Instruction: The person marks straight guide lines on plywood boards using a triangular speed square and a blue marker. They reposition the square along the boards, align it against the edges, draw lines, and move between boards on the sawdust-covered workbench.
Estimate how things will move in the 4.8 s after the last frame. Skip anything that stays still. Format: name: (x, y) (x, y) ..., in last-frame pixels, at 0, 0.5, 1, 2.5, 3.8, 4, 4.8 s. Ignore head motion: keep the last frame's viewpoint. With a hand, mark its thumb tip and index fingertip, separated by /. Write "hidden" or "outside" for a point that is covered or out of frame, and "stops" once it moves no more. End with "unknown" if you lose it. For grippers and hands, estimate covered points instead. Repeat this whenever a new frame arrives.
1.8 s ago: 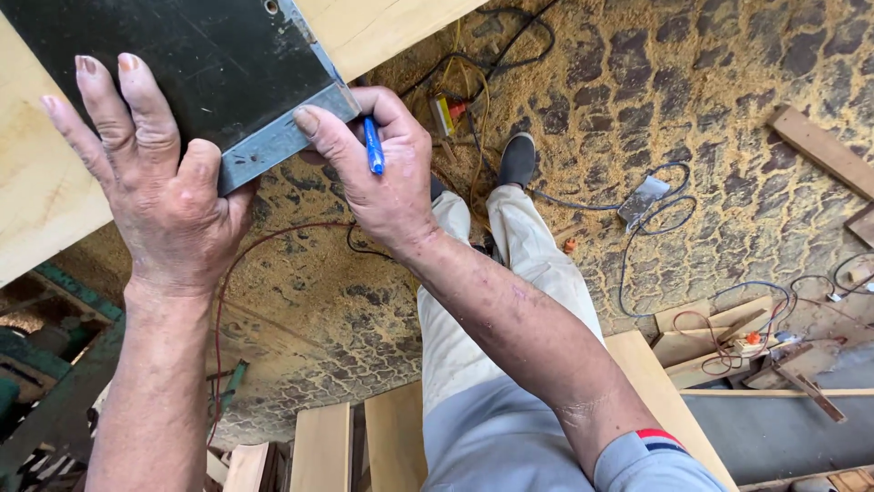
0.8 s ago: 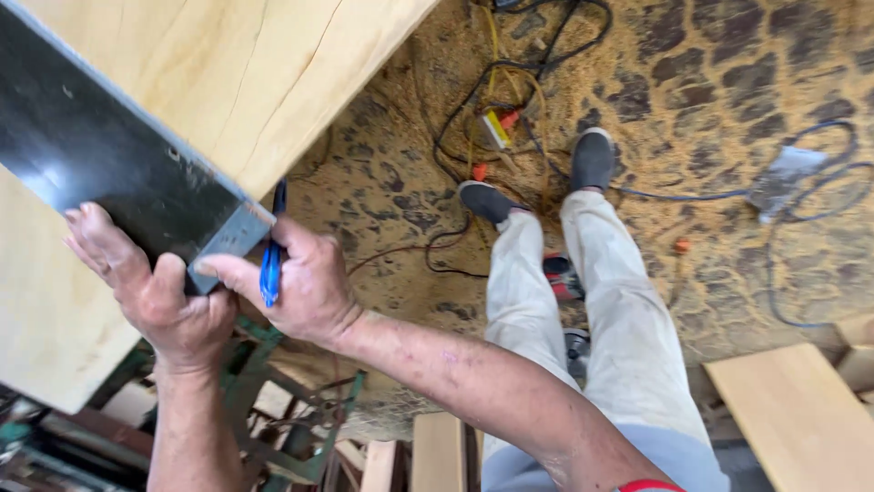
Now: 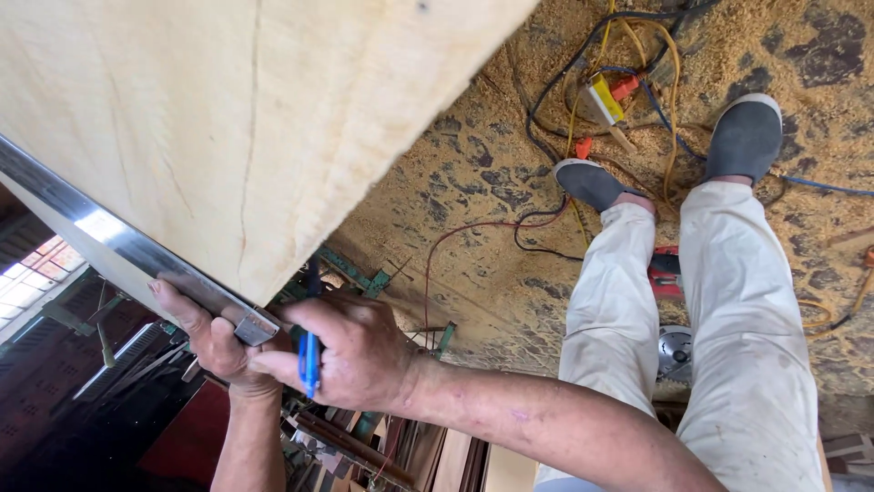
black triangular square: (123, 239) (92, 235) (140, 239) (186, 246) (40, 177) outside outside
blue pen: (311, 342) (291, 354) (312, 345) (317, 346) (320, 342) (307, 347) outside
left hand: (249, 322)/(217, 312) (261, 309)/(234, 317) (267, 297)/(257, 316) (284, 300)/(272, 318) (247, 309)/(153, 218) (231, 324)/(124, 193) (158, 307)/(68, 163)
right hand: (257, 364)/(284, 325) (239, 351)/(269, 336) (255, 336)/(271, 319) (265, 334)/(269, 316) (270, 326)/(292, 316) (255, 335)/(279, 316) outside

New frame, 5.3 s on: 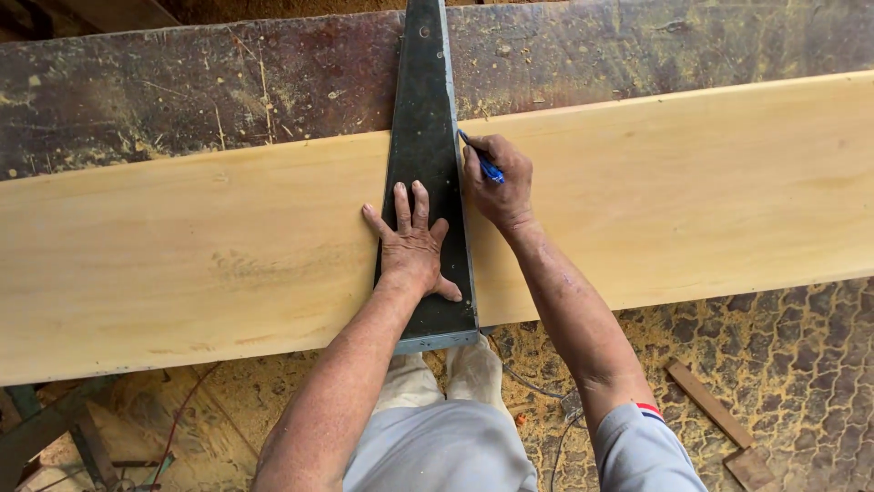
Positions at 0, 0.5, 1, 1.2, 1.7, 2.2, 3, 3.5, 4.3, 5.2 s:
black triangular square: (427, 164) (431, 172) (435, 194) (432, 188) (427, 191) (426, 186) (423, 223) (435, 226) (439, 242) (435, 240)
blue pen: (483, 161) (500, 270) (511, 388) (521, 353) (503, 328) (498, 298) (481, 350) (489, 356) stops
left hand: (452, 300)/(436, 224) (458, 297)/(435, 223) (461, 299)/(436, 219) (459, 297)/(430, 213) (458, 295)/(431, 214) (456, 293)/(430, 216) (412, 364)/(399, 323) (399, 337)/(401, 336) (398, 329)/(397, 335) (396, 326)/(398, 330)
right hand: (468, 148)/(473, 144) (484, 259)/(489, 257) (500, 378)/(505, 373) (509, 340)/(516, 332) (491, 309)/(497, 303) (488, 285)/(493, 281) (465, 338)/(462, 339) (478, 338)/(475, 336) stops

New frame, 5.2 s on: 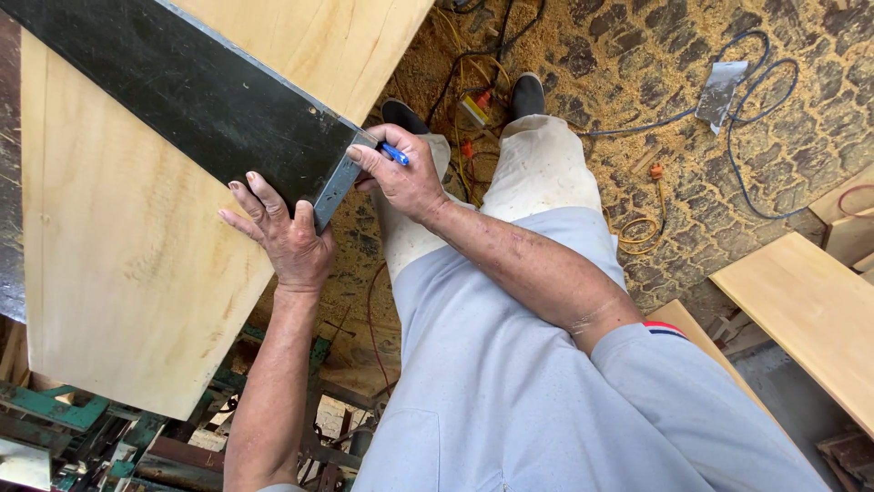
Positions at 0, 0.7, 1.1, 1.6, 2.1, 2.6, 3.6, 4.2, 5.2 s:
black triangular square: (191, 96) (141, 55) (104, 9) (90, 7) (110, 12) (117, 12) (113, 13) (109, 4) (116, 38)
blue pen: (393, 153) (394, 152) (390, 153) outside outside (332, 103) (244, 63) outside (604, 176)
left hand: (310, 210)/(310, 214) (355, 205)/(286, 138) (304, 151)/(214, 57) (293, 157)/(212, 65) (293, 157)/(222, 70) (298, 149)/(219, 57) (293, 146)/(211, 62) (293, 147)/(223, 63) (366, 169)/(291, 133)
right hand: (354, 150)/(356, 147) (360, 154)/(364, 159) (356, 154)/(366, 152) outside outside (318, 107)/(318, 100) (232, 64)/(220, 51) outside (588, 184)/(585, 178)

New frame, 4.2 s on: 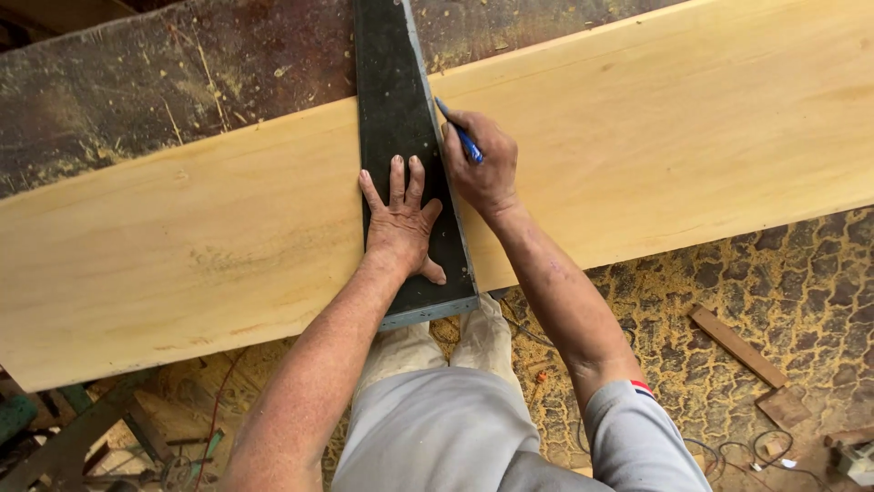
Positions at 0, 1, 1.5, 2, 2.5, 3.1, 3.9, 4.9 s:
black triangular square: (400, 137) (414, 191) (332, 294) (370, 424) (196, 464) (122, 415) outside outside
blue pen: (462, 135) (576, 408) (617, 402) (597, 386) (558, 370) (310, 380) (26, 319) outside
left hand: (437, 284)/(430, 207) (466, 324)/(435, 270) (347, 367)/(346, 370) (382, 467)/(384, 437) (266, 482)/(276, 468) (166, 437)/(182, 425) (83, 388)/(103, 375) (11, 389)/(39, 372)
right hand: (448, 124)/(451, 113) (566, 408)/(563, 401) (609, 398)/(605, 402) (587, 378)/(586, 388) (539, 358)/(538, 366) (294, 380)/(298, 362) (55, 333)/(21, 322) outside

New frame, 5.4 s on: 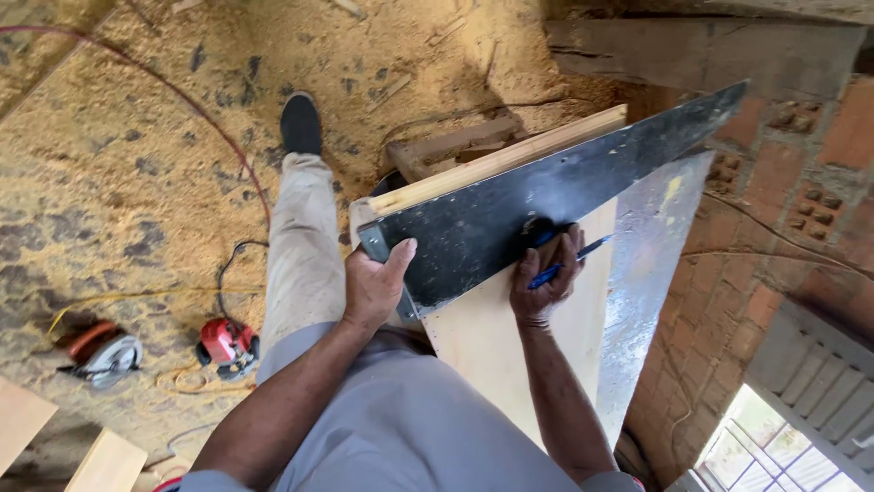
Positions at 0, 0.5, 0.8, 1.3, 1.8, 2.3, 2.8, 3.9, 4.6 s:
black triangular square: (526, 208) (522, 215) (526, 214) (524, 211) (561, 199) (562, 200) (564, 194) (556, 191) (563, 190)
blue pen: (567, 264) (578, 291) (499, 336) (330, 290) (577, 148) (616, 137) (451, 224) (394, 253) (491, 178)
left hand: (411, 243)/(411, 241) (398, 249)/(388, 243) (400, 325)/(374, 329) (373, 275)/(372, 257) (589, 158)/(590, 146) (634, 137)/(625, 133) (472, 217)/(474, 200) (412, 249)/(403, 245) (503, 181)/(513, 156)
right hand: (531, 250)/(567, 235) (563, 279)/(579, 255) (486, 321)/(496, 312) (453, 239)/(528, 175) (461, 235)/(554, 165) (465, 232)/(553, 166) (462, 235)/(557, 167) stops

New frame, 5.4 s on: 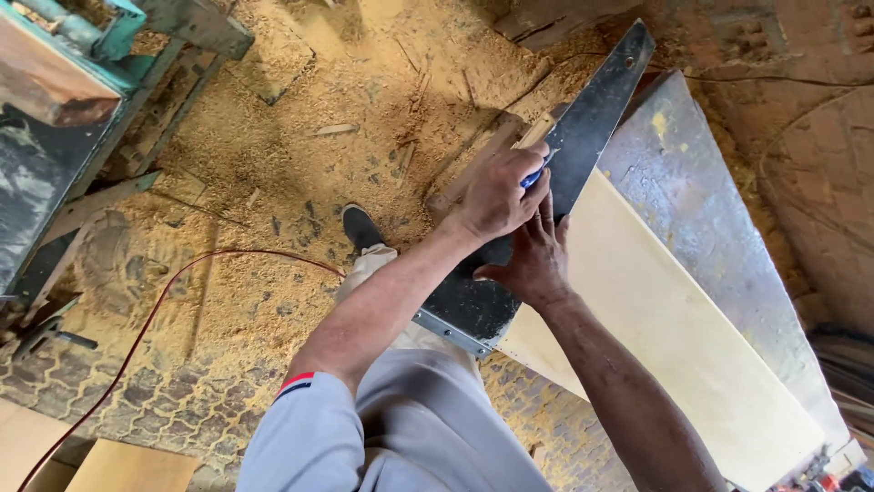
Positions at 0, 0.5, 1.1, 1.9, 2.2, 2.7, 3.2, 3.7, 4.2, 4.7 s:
black triangular square: (522, 212) (523, 208) (516, 235) (528, 279) (523, 284) (513, 284) (505, 300) (522, 269) (505, 400) (347, 455)
blue pen: (537, 172) (503, 188) (398, 368) (441, 369) (434, 344) (446, 340) (449, 413) (518, 420) (543, 447) (400, 466)
left hand: (548, 173)/(543, 165) (512, 190)/(510, 172) (420, 328)/(410, 327) (454, 346)/(456, 331) (448, 343)/(452, 334) (460, 344)/(454, 332) (446, 413)/(459, 394) (485, 327)/(478, 326) (446, 443)/(444, 435) outside
right hand: (475, 279)/(509, 194) (477, 278)/(510, 193) (475, 281)/(512, 208) (480, 365)/(504, 320) (480, 369)/(506, 320) (479, 369)/(502, 327) (463, 414)/(462, 400) (496, 417)/(495, 407) (517, 432)/(518, 429) (393, 462)/(391, 458)

